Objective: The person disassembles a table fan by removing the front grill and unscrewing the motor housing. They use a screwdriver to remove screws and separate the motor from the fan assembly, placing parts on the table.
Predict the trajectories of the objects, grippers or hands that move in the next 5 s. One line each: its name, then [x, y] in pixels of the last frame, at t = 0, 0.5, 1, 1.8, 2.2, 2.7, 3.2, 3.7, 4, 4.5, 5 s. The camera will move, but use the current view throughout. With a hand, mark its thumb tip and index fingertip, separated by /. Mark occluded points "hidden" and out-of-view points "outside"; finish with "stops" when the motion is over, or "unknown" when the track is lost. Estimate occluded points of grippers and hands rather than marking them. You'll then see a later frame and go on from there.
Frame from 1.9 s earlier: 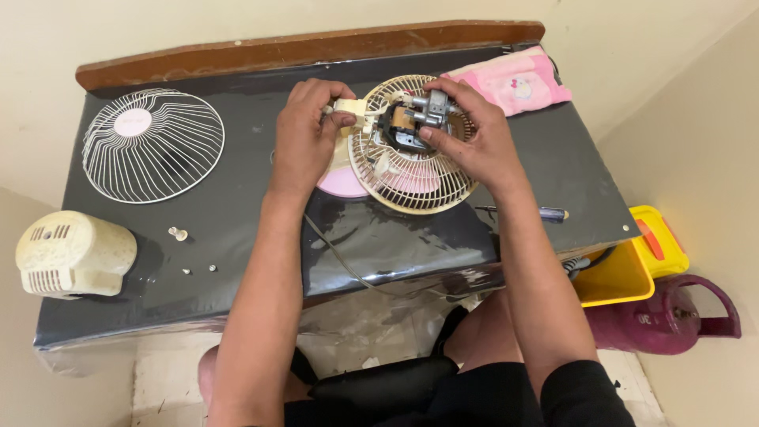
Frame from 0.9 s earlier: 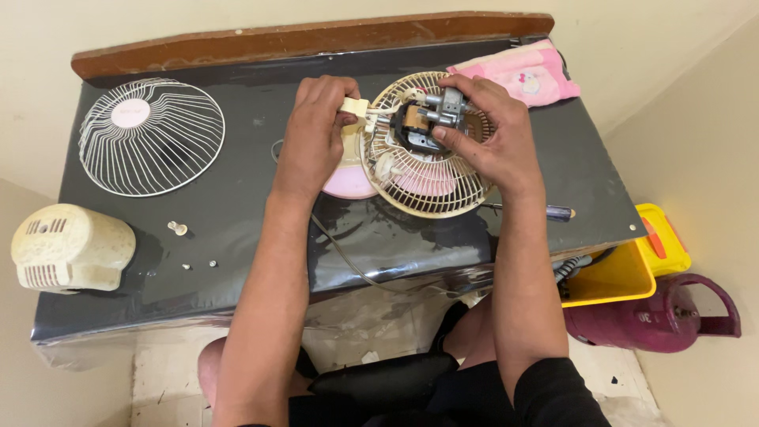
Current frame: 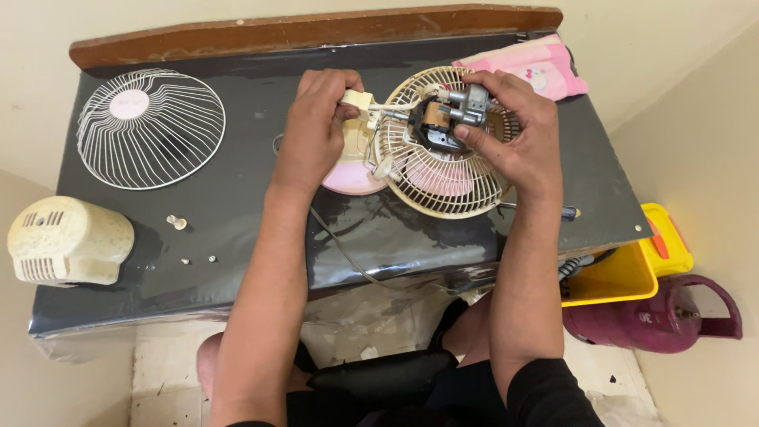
fan motor with cream rear grill: [448, 141] [446, 133] [441, 141] [436, 147] [434, 149] [440, 157] [440, 157] [440, 157] [440, 157] [460, 157] [456, 160]
blue-handled screwdriver: [565, 212] [565, 212] [565, 212] [565, 212] [565, 212] [565, 212] [565, 212] [565, 212] [551, 229] [557, 225] [578, 176]
grey gearbox cover: [476, 103] [472, 107] [470, 102] [470, 104] [469, 104] [467, 121] [467, 121] [467, 121] [467, 121] [473, 117] [473, 113]
left hand: [346, 109]/[357, 87] [351, 102]/[360, 83] [353, 101]/[360, 86] [361, 106]/[362, 92] [362, 110]/[363, 91] [350, 118]/[352, 98] [371, 216]/[363, 199] [447, 222]/[451, 207] [469, 174]/[465, 145] [482, 157]/[477, 114] [486, 133]/[474, 96]
right hand: [456, 135]/[468, 80] [449, 137]/[466, 84] [448, 128]/[465, 77] [451, 126]/[464, 77] [461, 120]/[469, 76] [522, 111]/[524, 83] [527, 218]/[529, 196] [540, 230]/[543, 212] [554, 233]/[559, 209] [563, 229]/[565, 216] [587, 185]/[587, 170]

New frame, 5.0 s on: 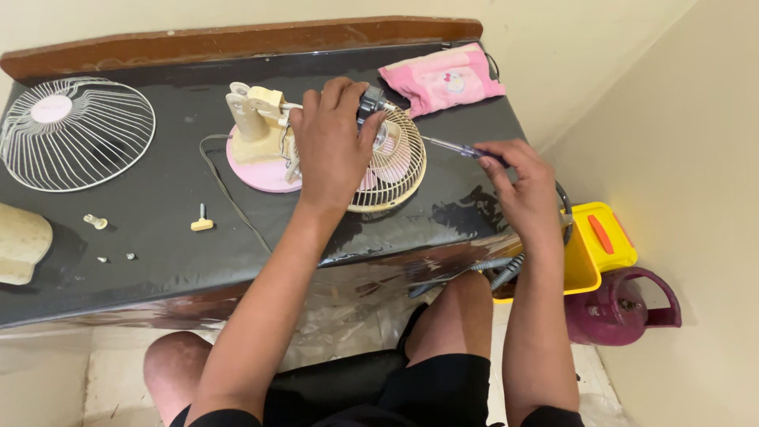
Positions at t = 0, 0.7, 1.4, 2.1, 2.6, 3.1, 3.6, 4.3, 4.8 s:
fan motor with cream rear grill: [374, 149] [350, 186] [328, 196] stops
blue-handled screwdriver: [467, 151] [435, 159] [415, 170] [399, 168] [397, 172] [384, 174] [383, 170] [412, 199] [398, 203]
grey gearbox cover: [371, 101] [348, 156] [320, 169] [323, 174] stops
left hand: [382, 117]/[364, 83] [347, 171]/[345, 141] [313, 186]/[308, 153] [310, 189]/[293, 175] [312, 190]/[296, 179] [312, 191]/[296, 180] [311, 192]/[295, 179] [309, 189]/[294, 173] [309, 188]/[302, 169]
right hand: [482, 160]/[480, 147] [446, 169]/[453, 154] [425, 175]/[432, 162] [430, 173]/[431, 154] [415, 180]/[425, 158] [399, 182]/[409, 160] [404, 180]/[414, 151] [423, 203]/[428, 193] [408, 211]/[410, 201]

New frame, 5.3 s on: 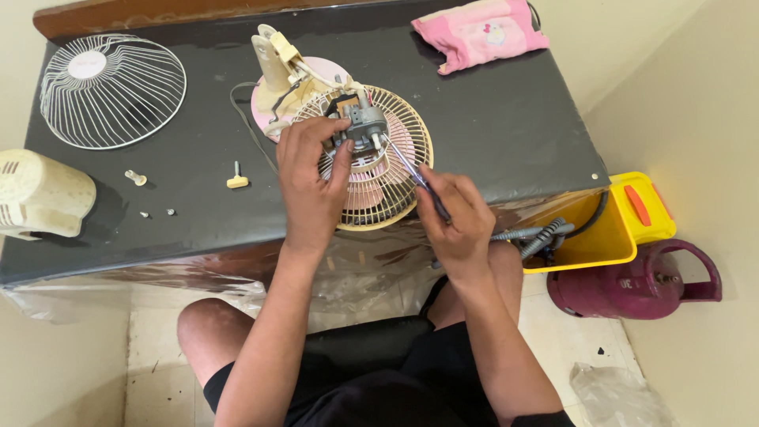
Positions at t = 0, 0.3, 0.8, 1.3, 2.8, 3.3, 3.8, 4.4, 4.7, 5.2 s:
blue-handled screwdriver: [417, 177] [410, 176] [409, 173] [421, 172] [424, 171] [424, 174] [425, 173] [426, 175] [429, 177] [472, 153]
left hand: [349, 146]/[341, 125] [351, 145]/[341, 126] [350, 144]/[343, 130] [351, 145]/[345, 127] [356, 145]/[346, 129] [354, 149]/[347, 134] [356, 151]/[348, 133] [361, 145]/[349, 135] [361, 144]/[349, 133] [367, 149]/[356, 139]
right hand: [420, 187]/[427, 165] [414, 185]/[413, 162] [413, 182]/[409, 166] [421, 181]/[422, 159] [425, 177]/[425, 160] [425, 177]/[423, 161] [425, 178]/[423, 161] [427, 179]/[427, 163] [429, 181]/[428, 166] [471, 161]/[478, 145]

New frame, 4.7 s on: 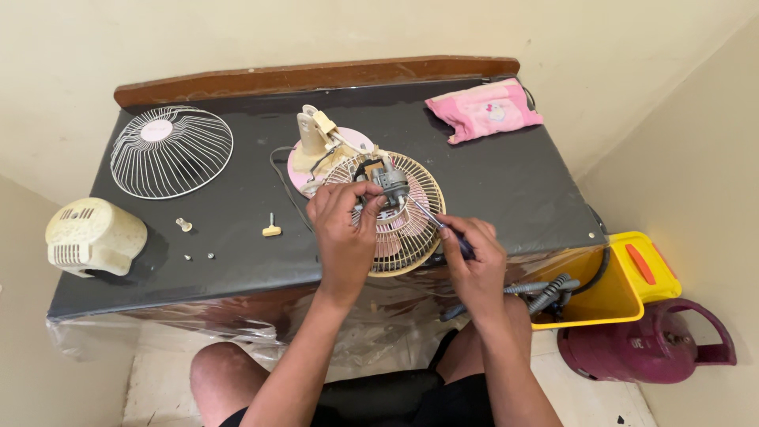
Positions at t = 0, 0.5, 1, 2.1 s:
blue-handled screwdriver: [442, 227] [480, 207] [475, 207] [422, 214]
grey gearbox cover: [395, 189] [399, 190] [397, 191] [387, 215]
left hand: [385, 197]/[376, 188] [390, 202]/[381, 193] [387, 202]/[379, 194] [382, 240]/[371, 204]
right hand: [442, 231]/[441, 217] [479, 214]/[485, 201] [474, 213]/[478, 200] [409, 216]/[410, 214]

